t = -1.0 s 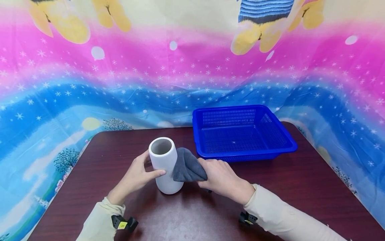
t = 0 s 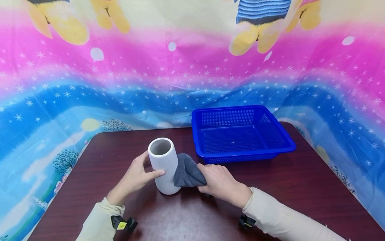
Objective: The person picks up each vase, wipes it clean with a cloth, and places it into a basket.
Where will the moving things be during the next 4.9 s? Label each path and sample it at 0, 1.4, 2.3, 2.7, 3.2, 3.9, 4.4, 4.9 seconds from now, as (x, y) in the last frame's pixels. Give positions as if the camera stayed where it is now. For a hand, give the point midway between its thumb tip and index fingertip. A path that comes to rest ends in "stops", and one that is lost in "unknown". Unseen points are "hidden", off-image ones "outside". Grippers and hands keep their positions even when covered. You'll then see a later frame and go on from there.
dark gray cloth: (188, 172) (189, 177) (190, 179) (190, 181) (191, 183) stops
right hand: (203, 182) (203, 186) (204, 187) (205, 189) (206, 190) (206, 190) (208, 189) (210, 189)

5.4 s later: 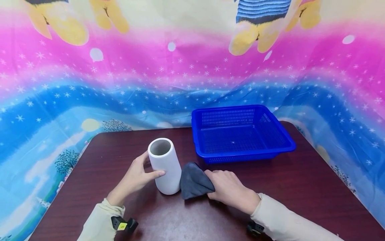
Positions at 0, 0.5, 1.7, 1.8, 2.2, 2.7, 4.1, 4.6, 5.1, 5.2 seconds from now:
dark gray cloth: (196, 182) (196, 179) (196, 162) (196, 161) (192, 156) (188, 155) (185, 161) (186, 164) stops
right hand: (212, 188) (211, 186) (210, 169) (208, 168) (204, 164) (200, 163) (198, 171) (197, 173) (197, 175) (198, 176)

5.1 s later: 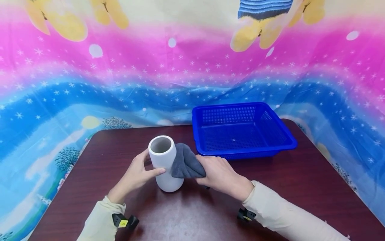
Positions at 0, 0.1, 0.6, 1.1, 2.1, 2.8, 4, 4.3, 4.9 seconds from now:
dark gray cloth: (186, 163) (187, 164) (187, 167) (188, 171) (190, 177) (192, 181) (195, 180) (195, 177) (196, 168)
right hand: (198, 174) (199, 174) (200, 177) (202, 181) (204, 185) (207, 189) (210, 186) (211, 184) (210, 176)

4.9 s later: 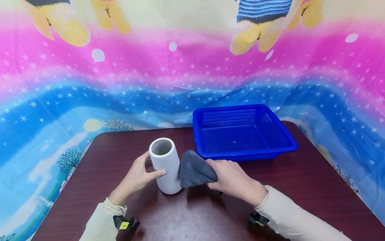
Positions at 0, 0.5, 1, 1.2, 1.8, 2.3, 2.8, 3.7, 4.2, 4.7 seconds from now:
dark gray cloth: (196, 170) (197, 164) (195, 160) (194, 157) (188, 154) (188, 157) (187, 160) (187, 164) (188, 167) (189, 172)
right hand: (210, 178) (209, 172) (208, 167) (207, 166) (200, 162) (200, 166) (199, 169) (199, 174) (200, 178) (201, 182)

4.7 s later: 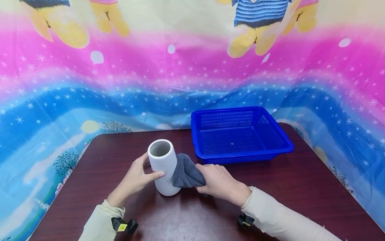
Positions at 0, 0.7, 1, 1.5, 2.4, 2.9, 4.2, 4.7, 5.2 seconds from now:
dark gray cloth: (187, 173) (188, 178) (188, 179) (189, 181) (190, 184) stops
right hand: (199, 183) (201, 188) (202, 189) (203, 189) (204, 192) stops

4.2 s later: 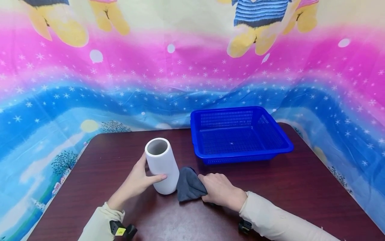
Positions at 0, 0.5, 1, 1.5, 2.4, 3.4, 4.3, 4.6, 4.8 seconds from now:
dark gray cloth: (190, 185) (190, 186) (191, 185) (192, 179) (192, 167) (182, 158) (180, 161) stops
right hand: (206, 192) (205, 193) (206, 191) (205, 187) (205, 174) (194, 164) (193, 171) stops

